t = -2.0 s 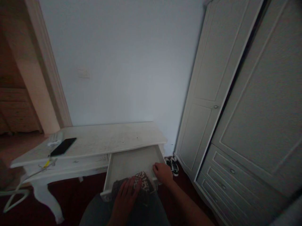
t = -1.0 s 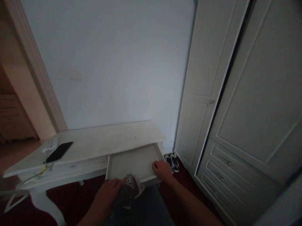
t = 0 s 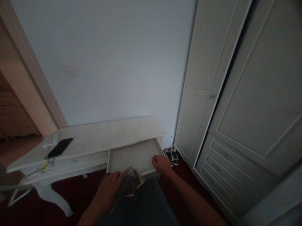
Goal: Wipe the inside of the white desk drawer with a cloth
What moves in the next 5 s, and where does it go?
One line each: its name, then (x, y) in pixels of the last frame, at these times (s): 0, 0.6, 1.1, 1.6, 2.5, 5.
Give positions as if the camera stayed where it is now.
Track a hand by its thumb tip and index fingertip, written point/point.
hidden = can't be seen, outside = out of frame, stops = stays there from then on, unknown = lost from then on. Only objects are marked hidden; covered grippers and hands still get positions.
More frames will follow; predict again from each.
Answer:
grey-brown patterned cloth: (140, 178) (141, 176) (131, 181) (132, 160) (133, 165) (142, 154)
right hand: (153, 158)/(154, 162) (153, 158)/(154, 161) (153, 158)/(154, 161) (153, 158)/(154, 162) (139, 157)/(143, 156) (140, 154)/(142, 147)

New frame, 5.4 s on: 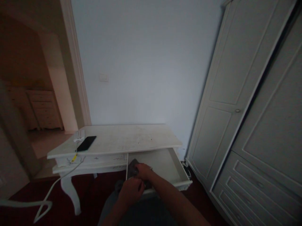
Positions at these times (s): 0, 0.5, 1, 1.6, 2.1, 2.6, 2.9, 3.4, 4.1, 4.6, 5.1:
grey-brown patterned cloth: (135, 171) (162, 173) (148, 165) (144, 176) (160, 177) (144, 169) (150, 181) (146, 169) (149, 170) (150, 174) (150, 175)
left hand: (142, 183)/(141, 188) (142, 183)/(141, 188) (142, 183)/(141, 188) (143, 183)/(141, 189) (142, 202)/(139, 199) (144, 202)/(142, 199) stops
right hand: (136, 178)/(134, 170) (166, 177)/(160, 170) (145, 163)/(147, 157) (148, 186)/(144, 175) (163, 183)/(159, 173) (142, 172)/(141, 164) (155, 188)/(150, 179) (146, 171)/(145, 164) (151, 173)/(147, 163) (149, 169)/(151, 172) (147, 174)/(149, 168)

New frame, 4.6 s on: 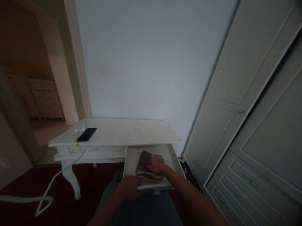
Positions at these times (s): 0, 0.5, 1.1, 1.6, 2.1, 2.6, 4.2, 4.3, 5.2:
grey-brown patterned cloth: (148, 166) (148, 167) (147, 167) (147, 167) (147, 167) (147, 167) (139, 169) (139, 170) (162, 170)
right hand: (148, 162)/(149, 165) (145, 166)/(147, 161) (147, 172)/(146, 159) (146, 169)/(146, 162) (148, 172)/(147, 156) (147, 172)/(147, 157) (139, 172)/(131, 169) (140, 176)/(131, 175) (171, 180)/(161, 164)

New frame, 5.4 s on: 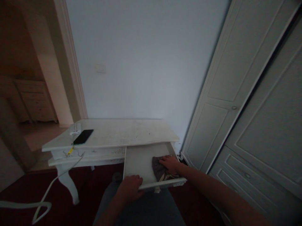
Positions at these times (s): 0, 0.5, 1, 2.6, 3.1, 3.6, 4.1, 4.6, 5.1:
grey-brown patterned cloth: (162, 168) (161, 165) (153, 151) (160, 158) (138, 166) (151, 172) (157, 160) (138, 157) (143, 166)
right hand: (166, 173)/(159, 162) (167, 177)/(159, 160) (152, 156)/(153, 150) (160, 158)/(159, 154) (136, 171)/(134, 163) (156, 179)/(150, 171) (159, 163)/(157, 157) (137, 165)/(136, 159) (147, 174)/(141, 172)

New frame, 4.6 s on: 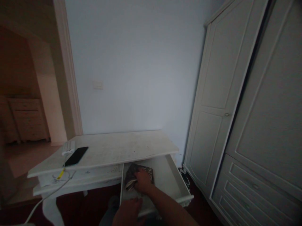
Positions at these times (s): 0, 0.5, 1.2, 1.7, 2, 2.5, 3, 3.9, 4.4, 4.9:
grey-brown patterned cloth: (136, 176) (143, 186) (153, 170) (137, 183) (141, 187) (154, 189) (156, 178) (155, 190) (155, 175) (137, 189)
left hand: (143, 221)/(143, 206) (144, 220)/(144, 208) (140, 216)/(143, 204) (143, 219)/(144, 206) (142, 220)/(144, 204) (141, 220)/(141, 205) (142, 218)/(142, 204) (143, 218)/(143, 204) (142, 219)/(143, 203) (142, 220)/(145, 205)
right hand: (135, 185)/(134, 178) (147, 196)/(141, 194) (148, 175)/(147, 163) (137, 196)/(131, 187) (143, 204)/(137, 197) (159, 196)/(151, 190) (157, 178)/(153, 172) (161, 197)/(153, 194) (156, 178)/(151, 169) (139, 203)/(132, 195)

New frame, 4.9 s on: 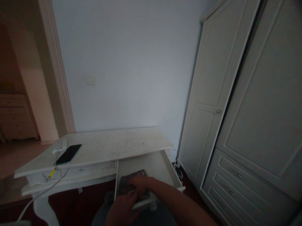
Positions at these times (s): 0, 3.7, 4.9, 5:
grey-brown patterned cloth: (132, 183) (145, 205) (171, 188) (172, 187)
left hand: (136, 212)/(140, 198) (134, 198)/(136, 187) (133, 197)/(133, 203) (133, 197)/(133, 203)
right hand: (134, 197)/(127, 190) (127, 202)/(129, 202) (167, 193)/(164, 187) (170, 192)/(167, 186)

